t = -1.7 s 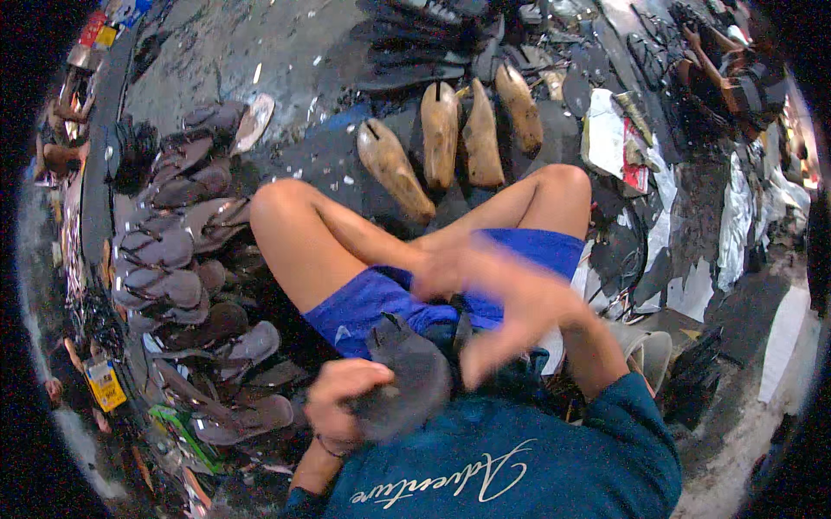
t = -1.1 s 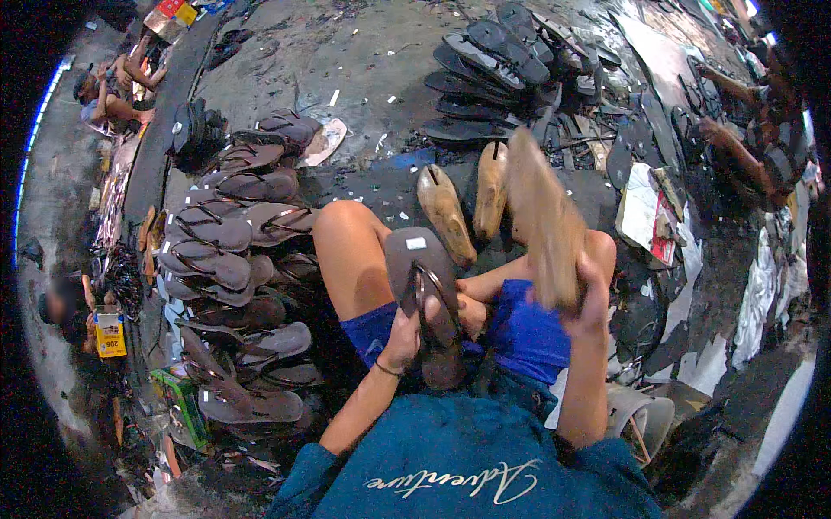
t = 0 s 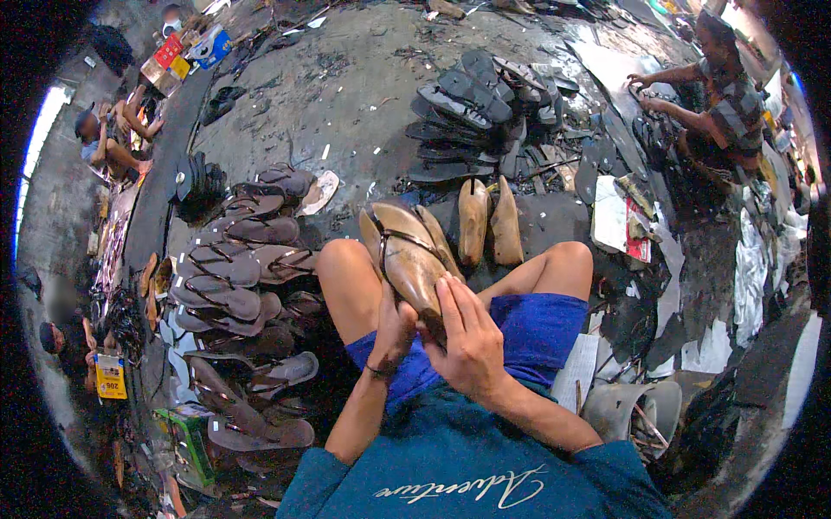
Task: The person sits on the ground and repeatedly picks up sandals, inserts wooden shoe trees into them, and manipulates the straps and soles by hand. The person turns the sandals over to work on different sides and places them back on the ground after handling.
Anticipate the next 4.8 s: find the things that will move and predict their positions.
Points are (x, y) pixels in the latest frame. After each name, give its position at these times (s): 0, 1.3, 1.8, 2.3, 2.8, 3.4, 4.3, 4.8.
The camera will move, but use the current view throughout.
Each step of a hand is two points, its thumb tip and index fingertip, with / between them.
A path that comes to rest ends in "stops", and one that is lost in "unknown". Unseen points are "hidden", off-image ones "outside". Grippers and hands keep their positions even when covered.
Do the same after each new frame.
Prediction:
wooden shoe last: (410, 263) (387, 388) (412, 309) (523, 365) (528, 383) (488, 330) (428, 297) (554, 192)
brown flip-flop sandal: (390, 259) (389, 341) (374, 288) (497, 347) (491, 362) (465, 306) (401, 288) hidden
left hand: (392, 294)/(409, 275) (340, 332)/(336, 283) (446, 370)/(361, 291) (462, 358)/(457, 367) (464, 409)/(464, 432) (448, 374)/(436, 323) (329, 297)/(332, 272) (137, 297)/(126, 269)
right hand: (422, 335)/(444, 285) (438, 404)/(441, 424) (436, 408)/(451, 327) (567, 375)/(511, 341) (570, 413)/(512, 379) (476, 380)/(485, 305) (446, 339)/(450, 297) (540, 198)/(557, 187)

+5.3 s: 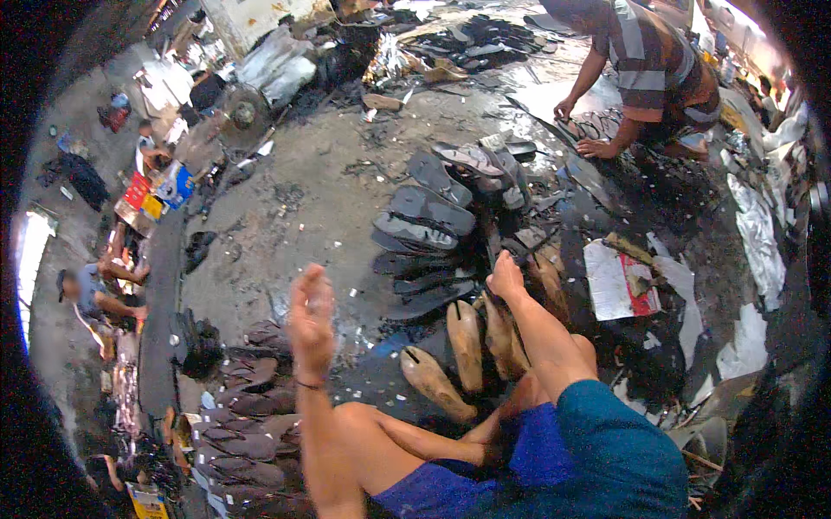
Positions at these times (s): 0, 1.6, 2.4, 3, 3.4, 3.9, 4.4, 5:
wooden shoe last: (548, 279) (548, 279) (499, 452) (419, 470) (419, 449) (394, 495) outside (385, 515)
brown flip-flop sandal: (492, 240) outside (424, 460) (406, 460) (398, 433) (362, 463) (456, 483) (355, 460)
left hand: (337, 295)/(333, 278) outside (404, 460)/(415, 441) (387, 472)/(425, 445) (414, 481)/(431, 436) outside/(384, 461) outside outside/(351, 485)
right hand: (491, 274)/(506, 257) outside (545, 451)/(522, 446) (434, 502)/(439, 469) (440, 514)/(439, 474) outside/(446, 485) outside outside/(445, 507)

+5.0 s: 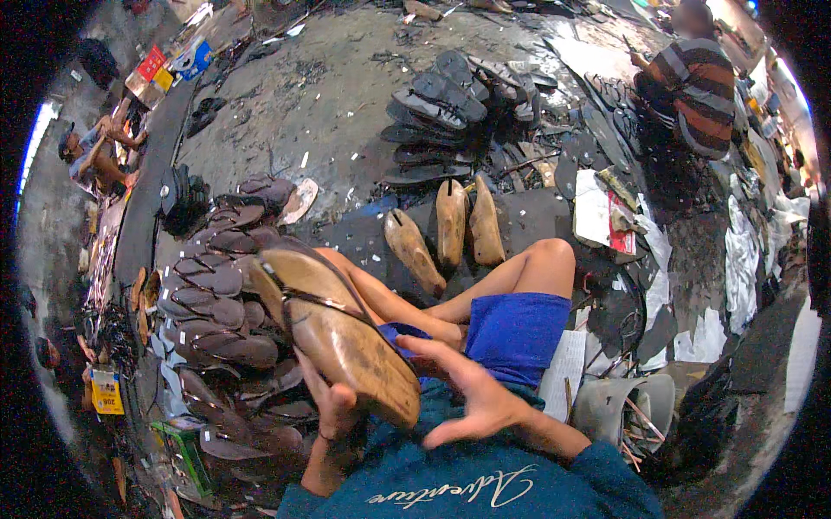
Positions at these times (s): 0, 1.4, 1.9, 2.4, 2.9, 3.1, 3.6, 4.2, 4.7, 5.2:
wooden shoe last: (344, 337) (512, 371) (463, 333) (418, 297) (528, 210) stops
brown flip-flop sandal: (318, 305) (478, 342) (427, 325) (378, 270) (412, 284) (401, 285) (229, 378) stops
brown flip-flop sandal: hidden hidden hidden hidden hidden hidden (428, 106) (394, 306) (427, 407) (425, 411)
left hand: (337, 397)/(311, 317) (425, 391)/(442, 367) (413, 389)/(396, 352) (335, 271)/(373, 247) (380, 250)/(427, 242) (402, 282)/(390, 263) (197, 391)/(165, 395) (397, 315)/(384, 286) (428, 430)/(424, 401) (419, 437)/(418, 428)
right hand: (417, 430)/(405, 347) (501, 425)/(473, 356) (410, 377)/(434, 324) (429, 350)/(444, 288) (456, 214)/(460, 186) (391, 243)/(383, 226) (450, 129)/(452, 122) (451, 349)/(449, 301) (474, 428)/(434, 400) (472, 446)/(431, 415)

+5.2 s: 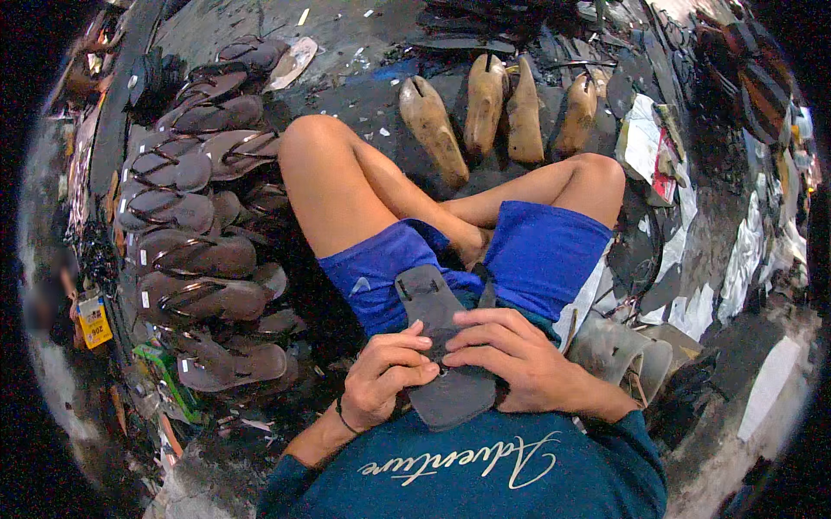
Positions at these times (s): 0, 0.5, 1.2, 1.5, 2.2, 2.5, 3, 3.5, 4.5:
wooden shoe last: (576, 115) (576, 115) (584, 101) (549, 103) (383, 215) (412, 164) (386, 221) (405, 312) (386, 293)
brown flip-flop sandal: (441, 348) (416, 268) (403, 278) (388, 210) (361, 211) (376, 150) (345, 192) (427, 251) (400, 206)
left hand: (430, 380)/(432, 371) (408, 261)/(405, 228) (417, 292)/(421, 243) (387, 194)/(398, 167) (338, 213)/(399, 186) (357, 160)/(402, 144) (341, 213)/(393, 176) (370, 390)/(402, 269) (328, 377)/(354, 246)
right hand: (488, 394)/(451, 359) (477, 120)/(507, 97) (548, 102)/(594, 105) (559, 121)/(552, 116) (395, 271)/(416, 220) (420, 247)/(458, 189) (433, 330)/(465, 213) (459, 304)/(434, 291) (468, 303)/(463, 274)

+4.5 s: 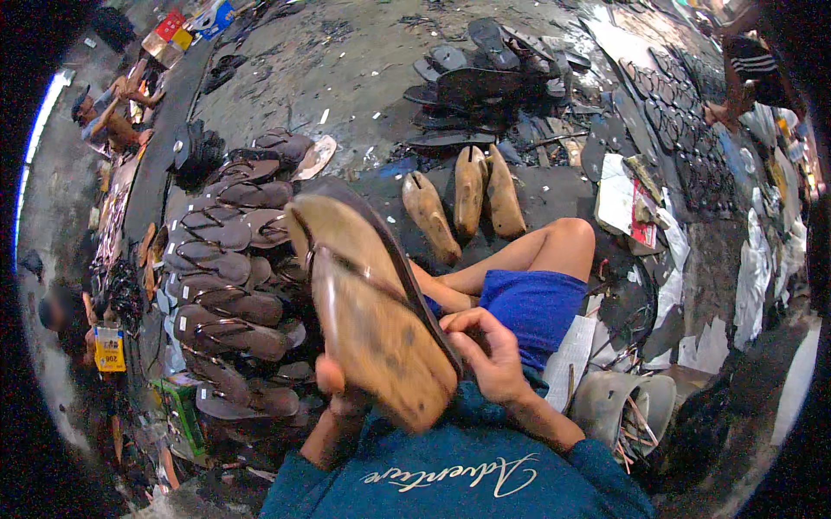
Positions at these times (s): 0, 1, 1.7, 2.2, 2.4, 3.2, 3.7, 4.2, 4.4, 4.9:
wooden shoe last: (374, 318) (513, 364) hidden hidden hidden (502, 243) (538, 174) stops
brown flip-flop sandal: (390, 266) (483, 343) (462, 306) (461, 312) (457, 311) (383, 208) (412, 247) (225, 389) stops
brown flip-flop sandal: (453, 139) (453, 139) (453, 139) (453, 139) (453, 139) (453, 139) (453, 139) (412, 141) (409, 242) (433, 386)
left hand: (327, 377)/(358, 299) (444, 395)/(439, 416) (424, 369)/(413, 318) (418, 364)/(415, 329) (415, 360)/(413, 329) (330, 172)/(393, 156) (419, 249)/(408, 220) (175, 371)/(141, 368) (346, 304)/(318, 249) (429, 417)/(446, 377)
right hand: (445, 343)/(442, 322) (553, 405)/(499, 356) (434, 366)/(450, 305) (428, 365)/(447, 314) (424, 364)/(449, 308) (520, 277)/(530, 250) (403, 213)/(397, 183) (422, 153)/(412, 143) (448, 215)/(418, 229) (480, 421)/(443, 383)

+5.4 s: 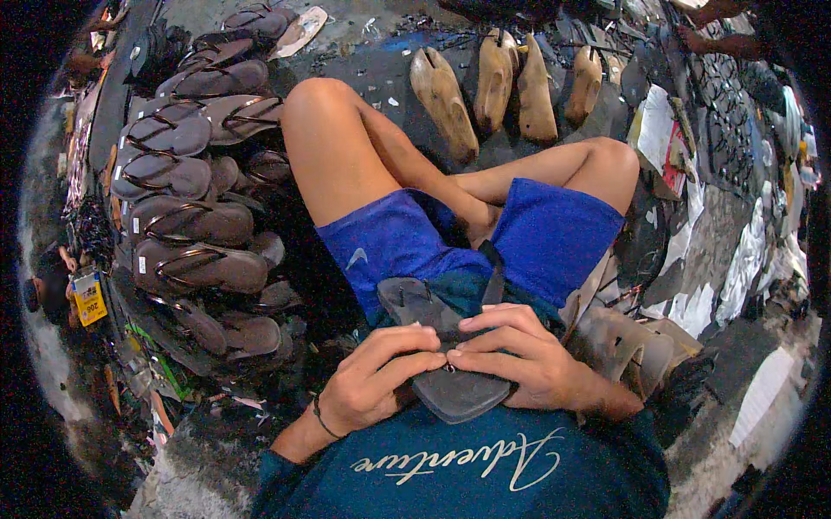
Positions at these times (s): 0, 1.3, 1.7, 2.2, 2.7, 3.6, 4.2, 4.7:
wooden shoe last: (584, 86) (460, 249) (402, 195) (438, 184) (392, 187) (386, 183) (564, 311) (534, 314)
brown flip-flop sandal: (439, 350) (383, 154) (374, 181) (402, 148) (357, 143) (342, 103) (526, 258) (497, 261)
left hand: (429, 382)/(436, 359) (352, 156)/(416, 141) (343, 183)/(391, 156) (444, 239)/(432, 162) (350, 192)/(370, 168) (415, 271)/(317, 153) (483, 278)/(466, 289) (441, 335)/(432, 356)
right hand: (495, 395)/(455, 362) (485, 322)/(502, 255) (415, 252)/(446, 197) (445, 215)/(481, 134) (415, 301)/(447, 208) (448, 317)/(477, 226) (600, 341)/(530, 258) (560, 348)/(512, 284)

